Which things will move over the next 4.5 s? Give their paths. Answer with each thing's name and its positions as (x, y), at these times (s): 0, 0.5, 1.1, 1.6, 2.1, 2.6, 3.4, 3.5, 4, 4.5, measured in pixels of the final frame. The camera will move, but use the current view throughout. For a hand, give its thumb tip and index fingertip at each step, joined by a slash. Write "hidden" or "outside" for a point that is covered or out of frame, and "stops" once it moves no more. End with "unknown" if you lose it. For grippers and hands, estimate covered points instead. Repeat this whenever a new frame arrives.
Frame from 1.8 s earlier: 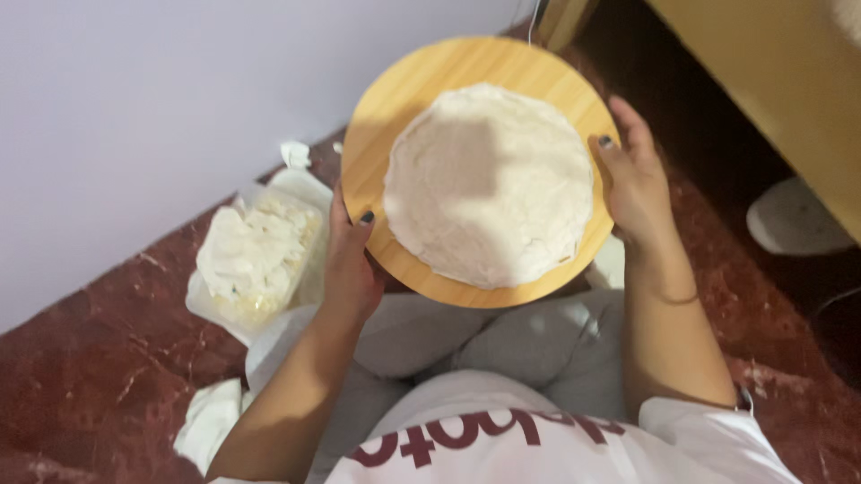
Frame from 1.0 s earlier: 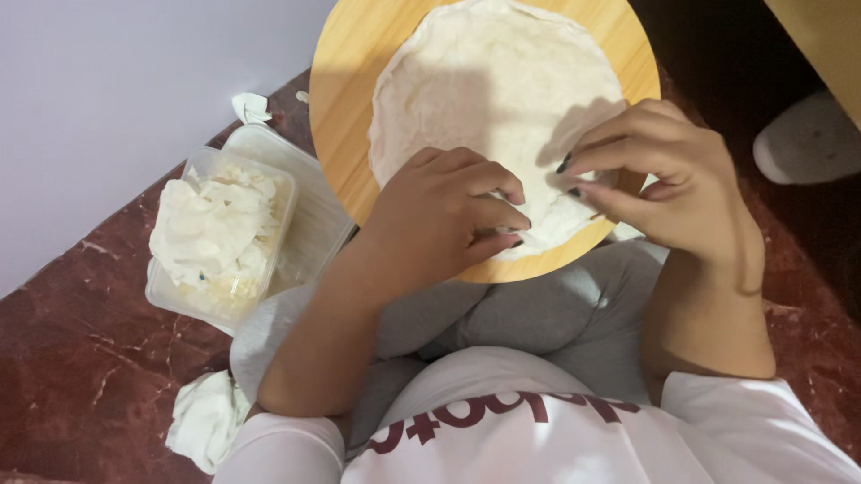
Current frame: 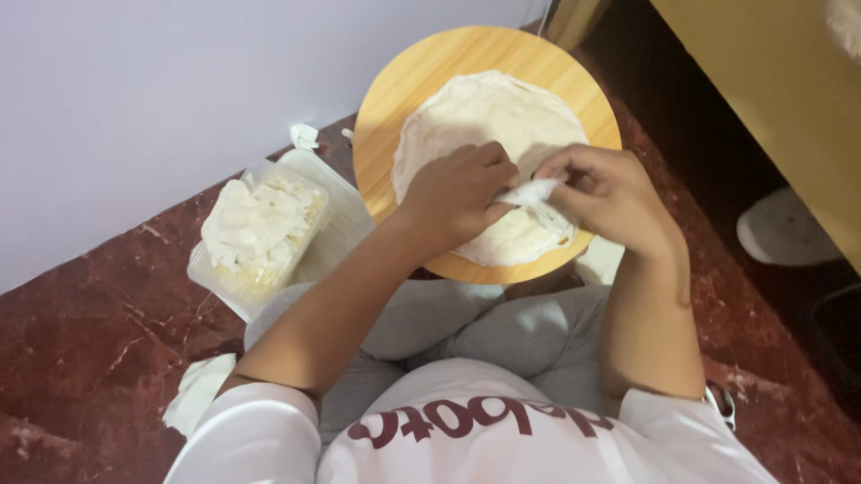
thin white pastry wrapper: (500, 155) (498, 155) (503, 150) (514, 136) (511, 107) (503, 101) (331, 34) (272, 26) (227, 56) (566, 154)
thin white pastry wrapper: hidden hidden hidden hidden hidden hidden (332, 35) (272, 26) (226, 59) (572, 150)
left hand: (512, 207)/(513, 187) (489, 217)/(496, 183) (486, 184)/(487, 171) (481, 153)/(485, 147) (539, 175)/(549, 139) (531, 132)/(542, 109) outside outside outside (474, 114)/(515, 72)
right hand: (548, 196)/(542, 174) (537, 207)/(527, 186) (548, 210)/(536, 180) (566, 171)/(560, 149) (583, 155)/(594, 144) (530, 220)/(526, 207) (530, 214)/(520, 174) (529, 212)/(520, 173) (525, 214)/(518, 173) (645, 145)/(647, 105)

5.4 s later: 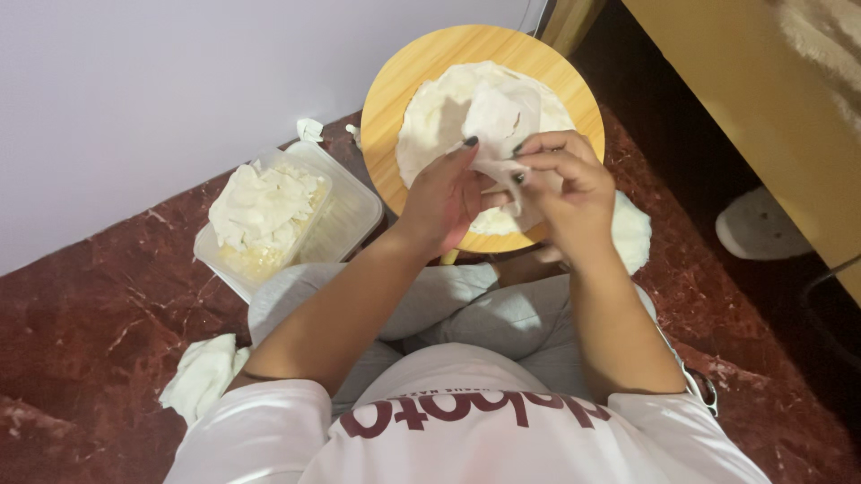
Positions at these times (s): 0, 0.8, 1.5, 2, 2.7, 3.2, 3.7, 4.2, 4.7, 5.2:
thin white pastry wrapper: (500, 137) (545, 116) (488, 164) (573, 158) (524, 161) (521, 146) (532, 160) (525, 155) (538, 153) (562, 154)
thin white pastry wrapper: (500, 137) (545, 116) (488, 164) (573, 158) (524, 161) (524, 146) (536, 160) (528, 155) (542, 153) (564, 154)
left hand: (468, 147)/(498, 145) (495, 189)/(507, 132) (441, 133)/(477, 121) (498, 184)/(494, 117) (495, 204)/(505, 163) (545, 210)/(536, 184) (523, 195)/(532, 187) (522, 207)/(527, 196) (476, 168)/(467, 150) (460, 167)/(474, 148)
right hand: (517, 177)/(518, 162) (600, 116)/(592, 91) (513, 227)/(508, 201) (649, 99)/(626, 58) (569, 163)/(586, 88) (570, 153)/(591, 89) (588, 137)/(589, 100) (555, 151)/(579, 103) (599, 131)/(636, 90) (631, 126)/(666, 84)

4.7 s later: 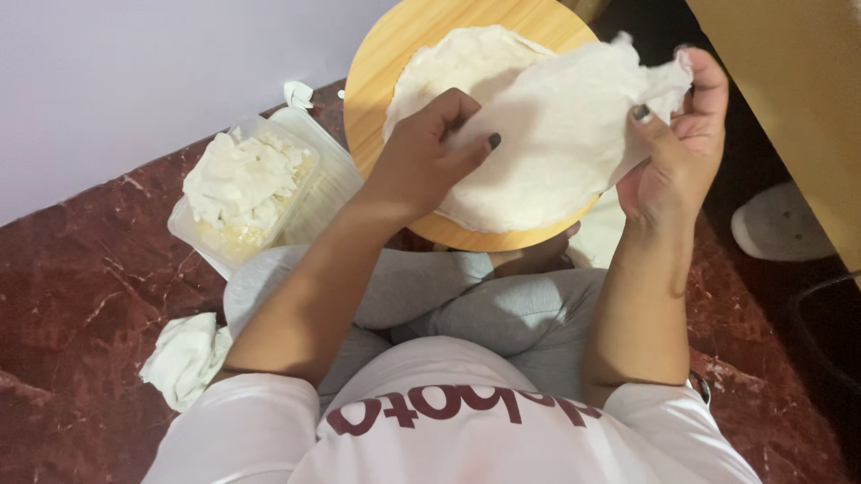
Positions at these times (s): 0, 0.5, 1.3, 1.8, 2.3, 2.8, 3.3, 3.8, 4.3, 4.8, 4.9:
thin white pastry wrapper: (558, 134) (587, 138) (493, 169) (499, 170) (503, 144) (502, 156) (518, 160) (541, 112) (548, 146) (556, 188) (554, 193)
thin white pastry wrapper: (562, 134) (596, 139) (489, 183) (507, 183) (505, 159) (514, 172) (526, 175) (557, 121) (574, 150) (588, 183) (596, 153)
left hand: (485, 149)/(477, 126) (467, 148)/(485, 125) (493, 174)/(492, 138) (470, 170)/(468, 127) (496, 181)/(501, 138) (464, 168)/(467, 126) (498, 145)/(486, 158) (545, 190)/(533, 181) (497, 138)/(490, 137) (554, 152)/(554, 133) (550, 154)/(555, 132)
right hand: (632, 112)/(681, 64) (670, 108)/(719, 58) (511, 191)/(523, 175) (544, 158)/(546, 156) (518, 177)/(521, 172) (544, 150)/(543, 164) (555, 144)/(554, 155) (580, 161)/(560, 139) (600, 131)/(581, 112) (593, 153)/(578, 138) (575, 147)/(562, 152)

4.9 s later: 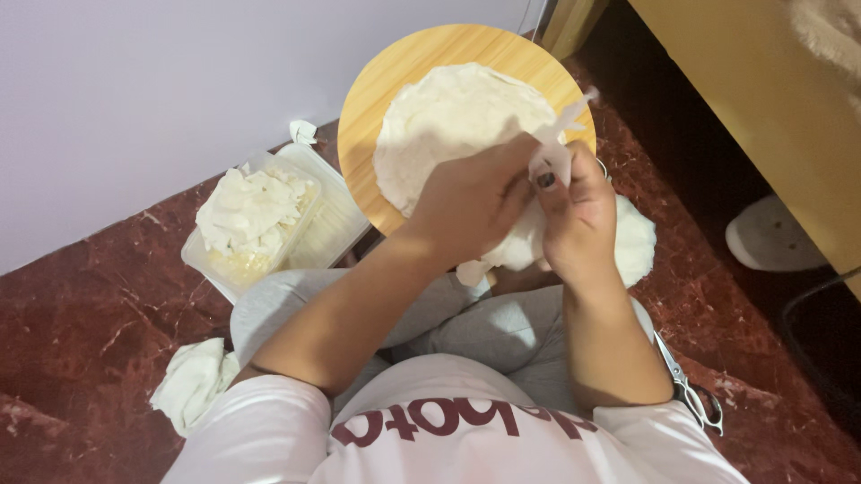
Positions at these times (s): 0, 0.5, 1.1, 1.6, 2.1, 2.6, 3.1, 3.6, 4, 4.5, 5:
thin white pastry wrapper: (531, 208) (482, 145) (275, 131) (348, 198) (666, 222) (761, 208) (667, 210) (601, 249) stops
thin white pastry wrapper: (545, 168) (585, 156) (755, 164) (629, 227) (677, 235) (677, 235) (677, 235) hidden hidden hidden hidden
left hand: (525, 175)/(529, 156) (404, 86)/(419, 97) (228, 68)/(217, 35) (325, 130)/(333, 147) (612, 202)/(623, 195) (541, 216)/(563, 184) (473, 232)/(490, 214) (474, 255)/(490, 213) (469, 245)/(489, 214) (474, 247)/(489, 218) (466, 243)/(499, 237)
right hand: (550, 168)/(541, 173) (651, 124)/(636, 114) (798, 139)/(779, 129) (653, 200)/(648, 200) (643, 232)/(649, 204) (762, 197)/(751, 199) (681, 197)/(668, 183) (653, 220)/(664, 213) (604, 186)/(600, 181) (600, 253)/(604, 222) (506, 286)/(486, 269)

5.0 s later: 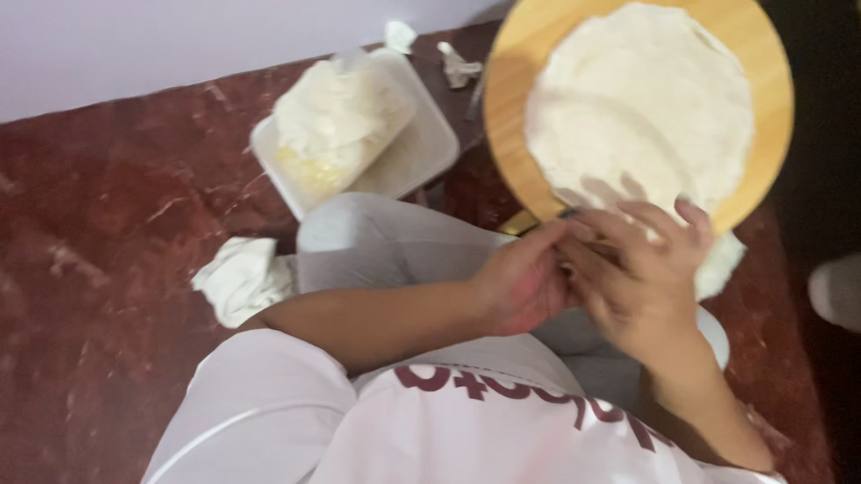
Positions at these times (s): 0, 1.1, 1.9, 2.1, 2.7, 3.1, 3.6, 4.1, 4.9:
small torn wrapper scrap: hidden hidden hidden hidden (572, 167) (496, 27) (303, 67) (320, 80) (351, 105)
left hand: (562, 220)/(599, 224) (537, 197)/(559, 170) (548, 229)/(573, 192) (553, 221)/(582, 187) (552, 178)/(572, 166) outside (290, 6)/(305, 12) (373, 79)/(358, 22) (561, 249)/(583, 225)
right hand: (593, 278)/(581, 257) (606, 241)/(613, 198) (625, 243)/(632, 209) (625, 238)/(634, 204) (620, 236)/(623, 200) (617, 228)/(622, 193) (616, 212)/(622, 174) (613, 211)/(617, 177) (609, 255)/(614, 218)

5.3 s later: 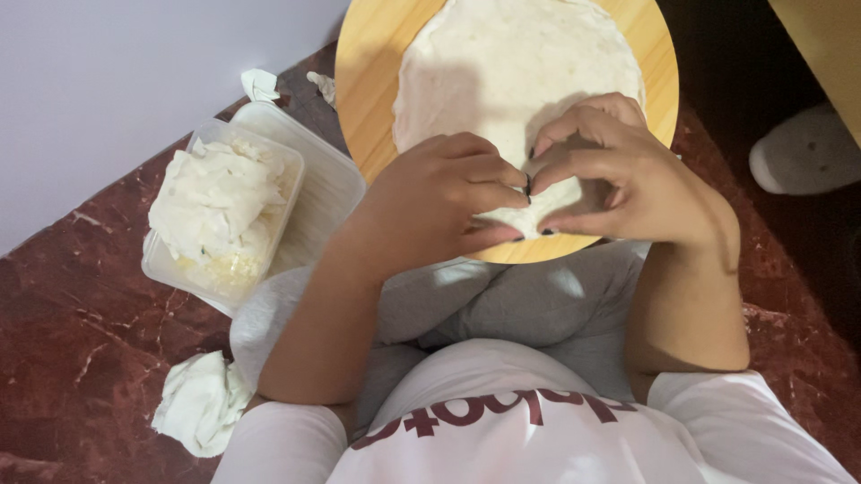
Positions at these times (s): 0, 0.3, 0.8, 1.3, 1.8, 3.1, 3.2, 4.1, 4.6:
left hand: (510, 240)/(518, 205) (510, 242)/(516, 205) (525, 241)/(517, 201) (519, 197)/(511, 187) (503, 218)/(505, 192) (510, 191)/(513, 165) (499, 183)/(509, 148) (516, 217)/(503, 205) (504, 211)/(494, 200)
right hand: (547, 236)/(538, 198) (544, 224)/(536, 200) (552, 231)/(545, 199) (558, 192)/(555, 180) (555, 219)/(545, 194) (522, 239)/(528, 205) (525, 237)/(529, 211) (540, 213)/(534, 192) (533, 226)/(527, 193)

